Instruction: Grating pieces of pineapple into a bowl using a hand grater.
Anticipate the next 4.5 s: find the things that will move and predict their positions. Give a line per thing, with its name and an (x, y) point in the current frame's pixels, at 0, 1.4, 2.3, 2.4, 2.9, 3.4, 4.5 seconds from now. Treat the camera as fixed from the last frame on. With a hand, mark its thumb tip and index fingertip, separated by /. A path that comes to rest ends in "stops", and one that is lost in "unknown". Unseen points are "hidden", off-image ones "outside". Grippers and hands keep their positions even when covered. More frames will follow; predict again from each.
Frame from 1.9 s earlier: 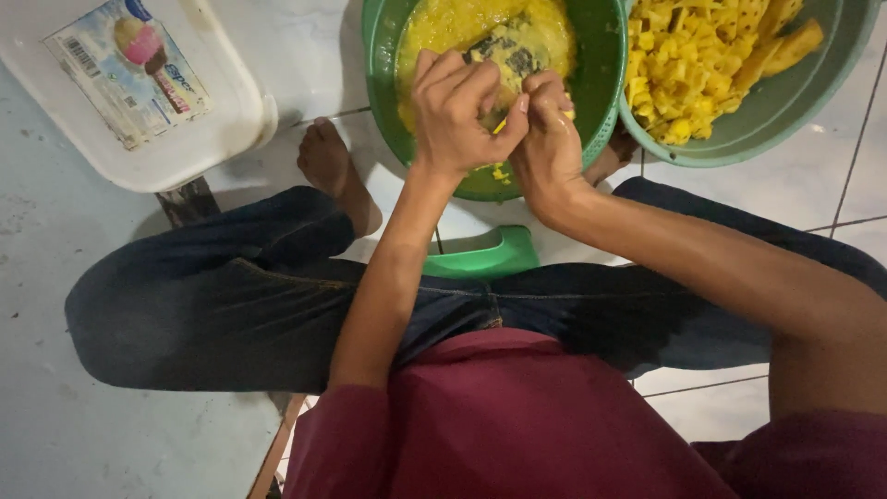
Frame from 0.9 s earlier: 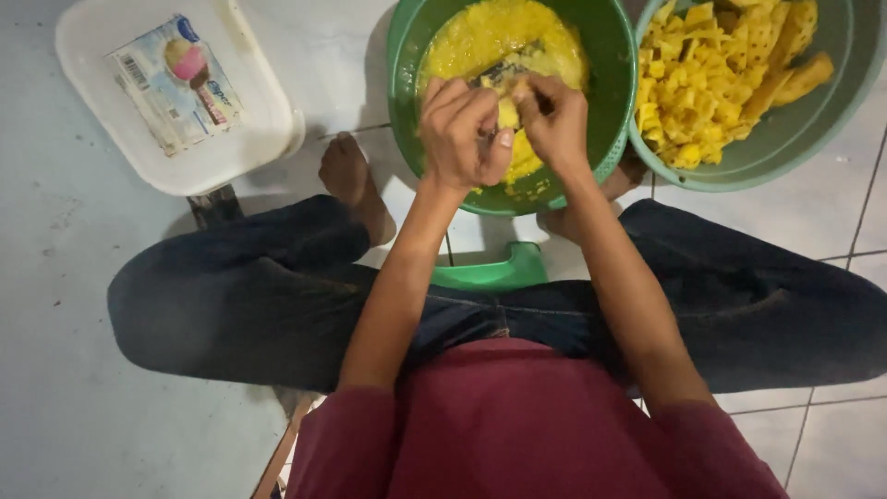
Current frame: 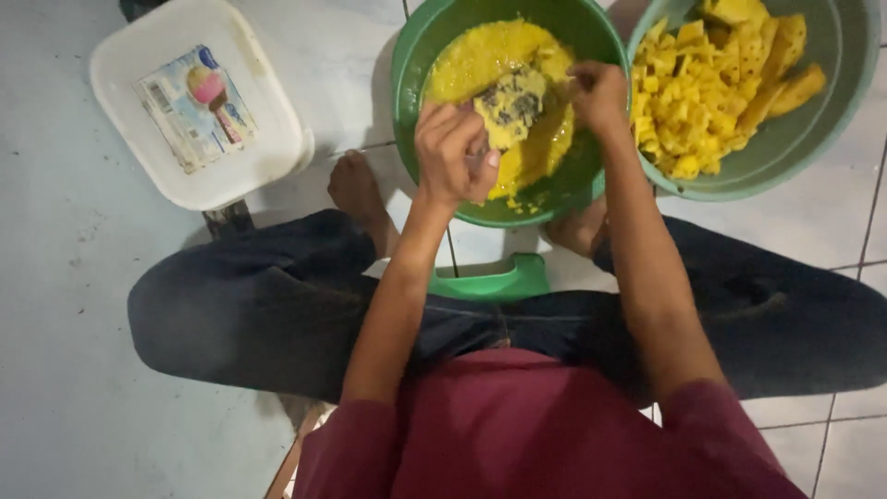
flat metal hand grater: (504, 111) (523, 101) (510, 94) (512, 92) (505, 98) (502, 101) (516, 106)
long pineapple wedge: (759, 107) (759, 107) (759, 107) (759, 107) (759, 107) (759, 107) (782, 78)
left hand: (494, 149)/(470, 159) (494, 90)/(468, 114) (466, 111)/(444, 126) (465, 112)/(443, 126) (461, 111)/(441, 128) (459, 114)/(438, 132) (467, 122)/(442, 143)
right hand: (576, 80)/(568, 71) (721, 128)/(706, 113) (722, 110)/(756, 105) (729, 114)/(747, 117) (730, 94)/(741, 91) (748, 99)/(757, 118) (814, 70)/(765, 75)

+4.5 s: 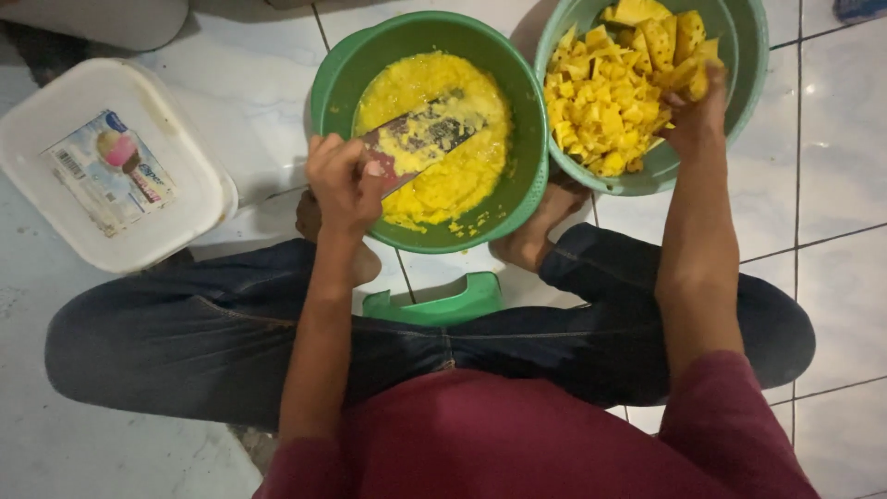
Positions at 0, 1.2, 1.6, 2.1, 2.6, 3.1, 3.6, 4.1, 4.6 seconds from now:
flat metal hand grater: (420, 139) (392, 162) (393, 161) (395, 158) (395, 158) (394, 156) (398, 152) stops
long pineapple wedge: (686, 76) (503, 127) (466, 156) (432, 146) (434, 147) (436, 117) (481, 124) (463, 146) (447, 146)
left hand: (370, 161)/(356, 182) (368, 202)/(360, 195) (396, 220)/(370, 204) (398, 215)/(369, 199) (401, 218)/(371, 199) (397, 217)/(366, 199) (394, 214)/(365, 198) (402, 217)/(369, 198) (396, 211)/(365, 195)
right hand: (714, 65)/(677, 75) (518, 147)/(514, 124) (485, 145)/(483, 145) (429, 151)/(444, 136) (448, 153)/(453, 161) (449, 122)/(448, 120) (487, 128)/(503, 135) (466, 156)/(472, 155) (455, 152)/(463, 164)

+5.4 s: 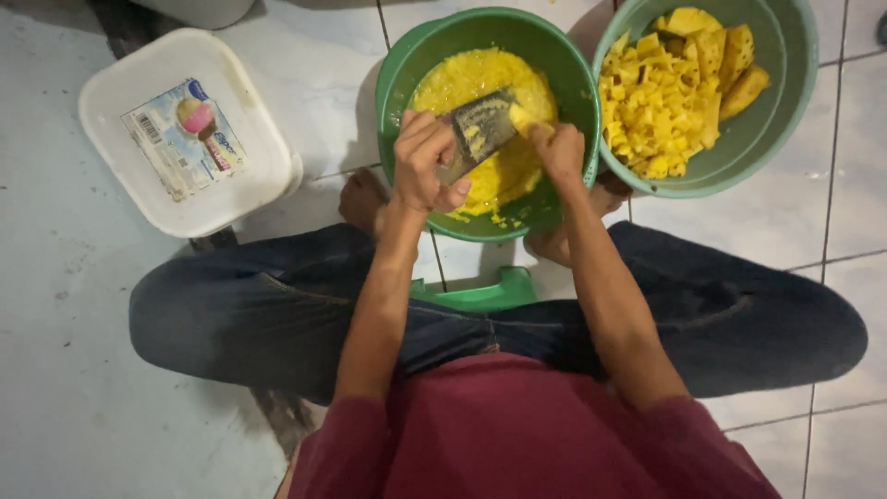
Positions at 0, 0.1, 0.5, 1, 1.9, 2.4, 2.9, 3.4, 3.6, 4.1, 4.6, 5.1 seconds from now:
long pineapple wedge: (527, 122) (502, 135) (495, 138) (515, 127) (498, 137) (492, 141) (491, 137) (494, 138) hidden hidden hidden hidden
left hand: (476, 188)/(439, 168) (474, 188)/(439, 169) (472, 185)/(437, 166) (478, 188)/(444, 167) (487, 189)/(449, 171) (491, 191)/(450, 172) (488, 192)/(450, 172) (492, 195)/(455, 174) (494, 197)/(458, 175) (492, 197)/(455, 174) (494, 197)/(457, 175) (486, 197)/(450, 171)
right hand: (533, 127)/(546, 138) (508, 147)/(505, 146) (503, 148)/(502, 143) (516, 136)/(520, 130) (506, 149)/(506, 125) (495, 137)/(499, 135) (495, 139)/(498, 136) (505, 141)/(498, 133) (514, 144)/(517, 139) (501, 149)/(496, 142) (521, 135)/(526, 127) (498, 150)/(501, 144)

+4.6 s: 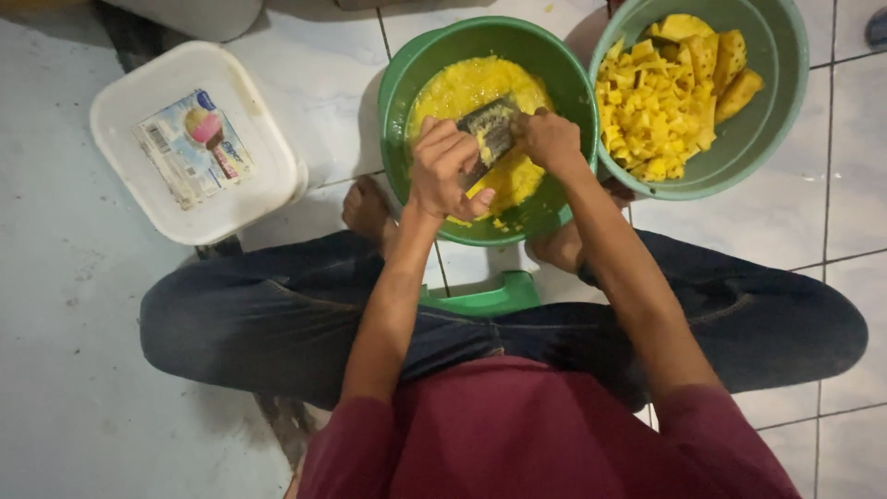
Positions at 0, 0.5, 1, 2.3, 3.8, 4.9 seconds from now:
right hand: (524, 137)/(529, 130) (502, 153)/(505, 147) (522, 132)/(523, 127) (521, 141)/(510, 136) (520, 139)/(523, 123) (506, 142)/(501, 127)

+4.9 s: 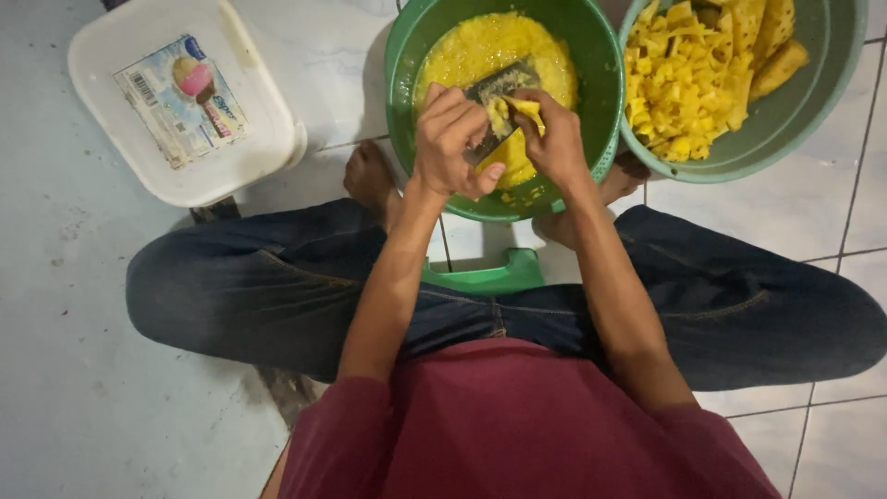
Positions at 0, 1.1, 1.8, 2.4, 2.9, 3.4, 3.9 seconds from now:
long pineapple wedge: (524, 108) (528, 106) (538, 113) (540, 99) (665, 96) (568, 104) (536, 100)
left hand: (502, 168)/(469, 149) (495, 163)/(470, 148) (497, 163)/(474, 147) (499, 166)/(474, 149) (481, 156)/(455, 146) (485, 158)/(461, 146) (489, 161)/(465, 149)
right hand: (519, 112)/(514, 96) (511, 115)/(506, 110) (521, 118)/(521, 111) (530, 105)/(527, 101) (680, 84)/(666, 94) (568, 118)/(585, 73) (532, 88)/(538, 94)

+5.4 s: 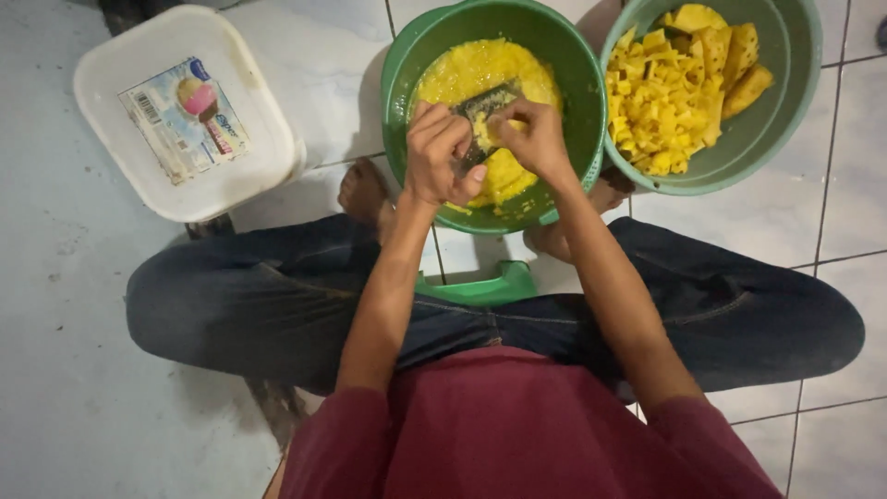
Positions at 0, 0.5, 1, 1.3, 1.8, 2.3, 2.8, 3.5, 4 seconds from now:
long pineapple wedge: (504, 126) (493, 128) (516, 120) (521, 104) (508, 107) hidden hidden hidden hidden
left hand: (492, 175)/(455, 160) (494, 171)/(458, 159) (485, 168)/(461, 159) (487, 167)/(461, 160) (483, 166)/(458, 159) (486, 168)/(460, 164) (469, 160)/(437, 156) (483, 173)/(452, 162) (482, 152)/(453, 153)
right hand: (496, 119)/(494, 117) (503, 138)/(490, 116) (527, 129)/(517, 106) (504, 93)/(520, 102) (508, 96)/(526, 110) (505, 95)/(523, 117) (487, 107)/(493, 109) (516, 93)/(514, 99) (492, 92)/(487, 108)

